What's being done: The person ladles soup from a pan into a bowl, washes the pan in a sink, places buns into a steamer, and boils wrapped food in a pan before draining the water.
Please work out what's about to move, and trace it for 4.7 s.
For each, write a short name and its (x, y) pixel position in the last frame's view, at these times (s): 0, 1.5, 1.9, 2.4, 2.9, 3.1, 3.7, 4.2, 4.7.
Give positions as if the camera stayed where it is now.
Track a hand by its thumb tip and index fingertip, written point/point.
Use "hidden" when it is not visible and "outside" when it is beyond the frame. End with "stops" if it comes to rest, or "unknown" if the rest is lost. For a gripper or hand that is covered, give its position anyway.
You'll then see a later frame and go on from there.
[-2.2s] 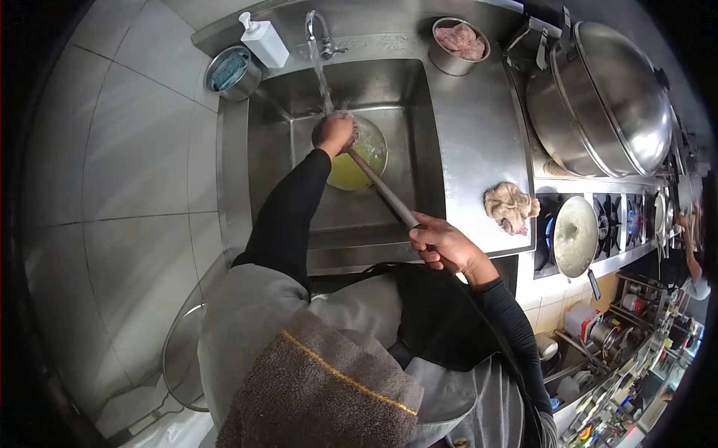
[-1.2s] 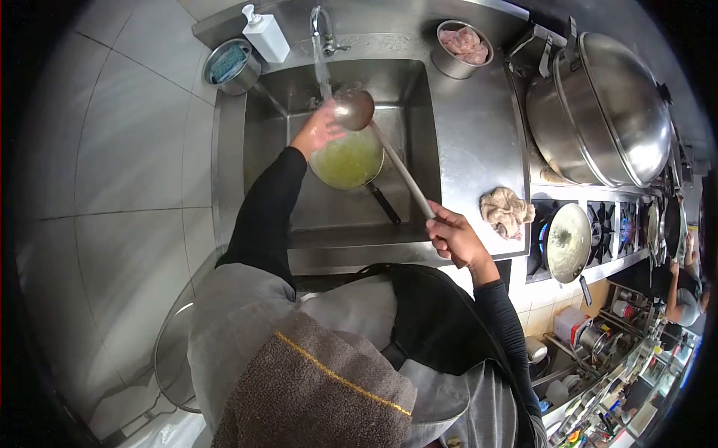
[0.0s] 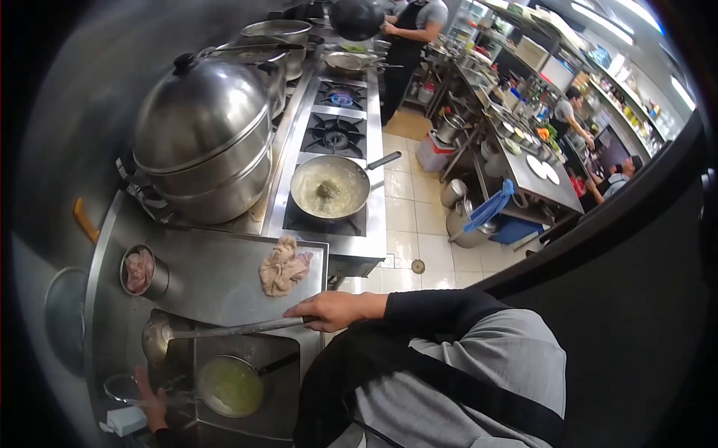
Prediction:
long-handled metal ladle: (224, 330) (445, 156) (471, 242) (465, 252) (474, 209) (478, 185) (471, 147) (414, 50) (313, 19)
left hand: (161, 395)/(143, 369) (304, 309)/(278, 308) (356, 175)/(344, 160) (457, 160)/(457, 155) (449, 153)/(448, 152) (442, 145)/(441, 144) (444, 131)/(442, 131) (435, 207)/(438, 214) (489, 222)/(501, 231)
right hand: (314, 328)/(288, 315) (436, 193)/(438, 204) (462, 258)/(465, 260) (466, 266)/(469, 275) (473, 226)/(474, 227) (476, 200)/(477, 204) (477, 157)/(477, 166) (434, 83)/(437, 86) (328, 38)/(321, 36)

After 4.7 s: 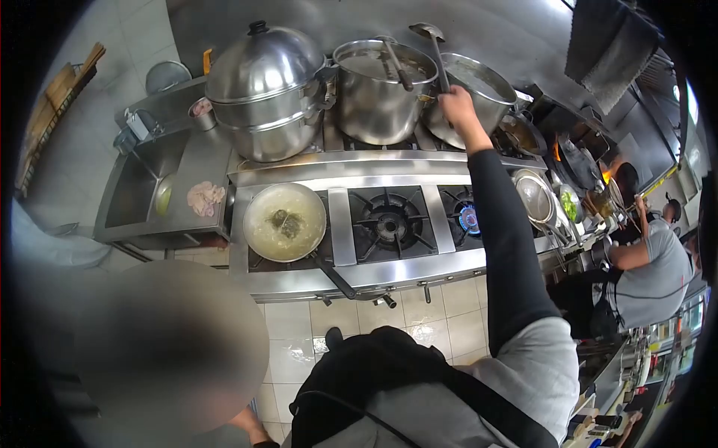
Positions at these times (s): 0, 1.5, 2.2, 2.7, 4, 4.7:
bamboo steamer basket with white buns: hidden hidden hidden hidden (200, 335) (221, 325)
left hand: (222, 392)/(200, 396) outside unknown
right hand: (442, 97)/(444, 92) (347, 256)/(342, 251) (221, 383)/(212, 373) (214, 358)/(206, 347) (214, 338)/(196, 331) (221, 303)/(205, 305)

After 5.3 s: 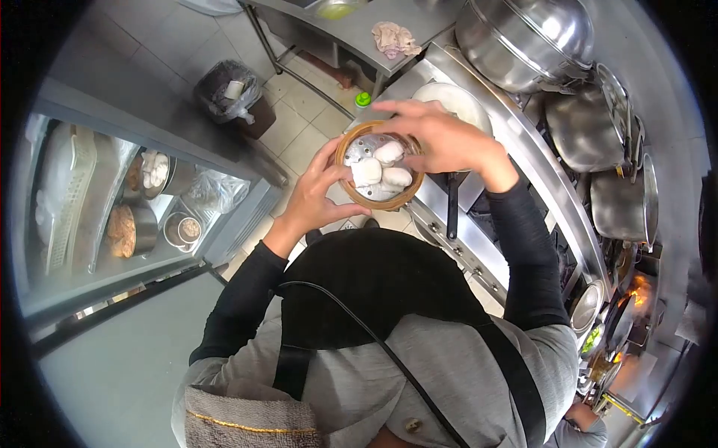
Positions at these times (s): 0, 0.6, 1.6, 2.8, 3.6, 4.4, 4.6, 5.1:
bamboo steamer basket with white buns: (379, 165) (501, 157) (604, 68) hidden hidden hidden hidden hidden
domed steel steamer lid: (552, 25) (552, 25) outside (552, 16) (540, 11) stops
left hand: (367, 209)/(352, 177) (467, 173)/(487, 118) unknown
right hand: (407, 157)/(389, 133) (525, 169)/(532, 175) (627, 81)/(626, 91) (595, 322)/(603, 326) (438, 173)/(432, 148) (357, 275)/(339, 251) (358, 266)/(338, 245) (333, 320)/(319, 298)

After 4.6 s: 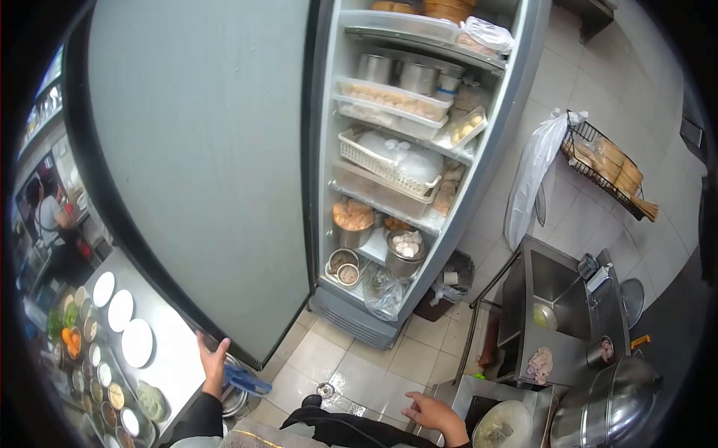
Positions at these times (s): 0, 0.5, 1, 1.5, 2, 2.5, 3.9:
steel refrigerator door: (202, 168) (244, 129) (271, 143) (267, 153) (266, 154) (276, 151) (459, 359)
left hand: (229, 343)/(205, 338) (266, 363)/(240, 331) (281, 371)/(258, 327) (278, 371)/(259, 333) (279, 371)/(260, 335) (279, 371)/(260, 335) (418, 284)/(412, 271)
right hand: (403, 413)/(408, 397) (347, 407)/(357, 394) (338, 416)/(352, 405) (331, 421)/(344, 412) (332, 423)/(346, 414) (333, 425)/(346, 416) outside

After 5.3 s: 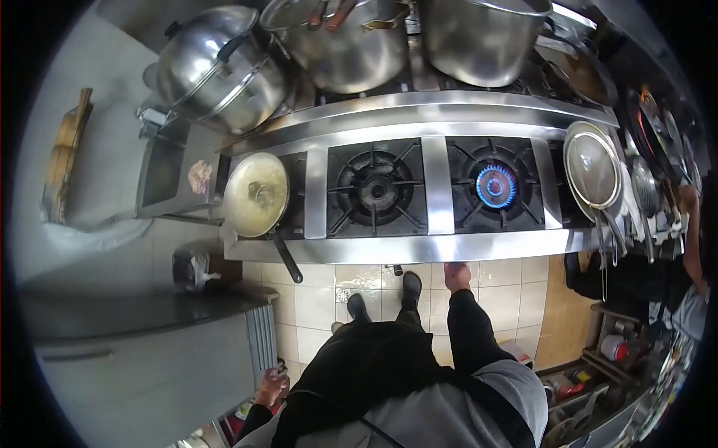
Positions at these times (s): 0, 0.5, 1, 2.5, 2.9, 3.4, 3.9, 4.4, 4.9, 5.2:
long-handled metal ladle: (346, 9) (346, 9) (346, 9) (346, 9) (346, 9) (346, 9) (346, 9) (346, 9) outside outside
wire mesh strainer: (592, 167) (592, 167) (592, 167) (653, 98) (622, 96) (649, 137) (589, 163) stops
left hand: (285, 378)/(277, 369) (298, 376)/(286, 372) (305, 374)/(295, 371) (380, 337)/(377, 335) (385, 376)/(384, 376) (383, 361)/(382, 359) (353, 355)/(353, 354) (356, 384)/(354, 384) (324, 370)/(326, 368) (305, 349)/(307, 350)
right hand: (453, 259)/(452, 260) (460, 254)/(455, 251) (457, 251)/(447, 256) (657, 167)/(655, 158) (625, 144)/(625, 144) (638, 214)/(634, 217) (599, 252)/(609, 245) (417, 242)/(426, 213) outside outside/(396, 4)

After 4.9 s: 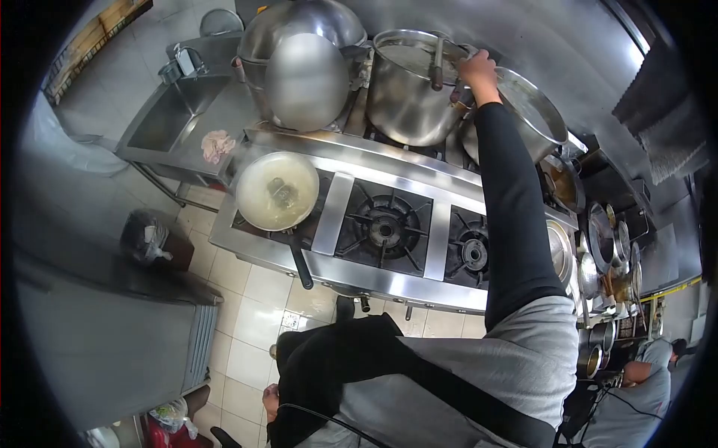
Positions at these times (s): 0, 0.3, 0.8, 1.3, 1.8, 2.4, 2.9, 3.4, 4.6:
long-handled metal ladle: (468, 58) (475, 67) (370, 184) (313, 215) (295, 224) (288, 242) (299, 223) (308, 242) (309, 209)
leaf-wrapped food parcel: (280, 193) (280, 193) (280, 193) (280, 193) (270, 197) (258, 197) (259, 197) (254, 196) (262, 191)
left hand: (279, 386)/(280, 385) (266, 360)/(267, 362) (292, 255)/(306, 264) (263, 257)/(274, 268) (257, 263)/(269, 271) (255, 262)/(269, 269) (257, 262)/(270, 272) (261, 260)/(272, 269) (263, 262)/(267, 269)
right hand: (462, 64)/(474, 67) (470, 87)/(475, 96) (371, 246)/(376, 231) (333, 258)/(339, 246) (324, 268)/(328, 253) (322, 290)/(322, 272) (327, 272)/(330, 256) (340, 291)/(340, 272) (323, 235)/(326, 241)

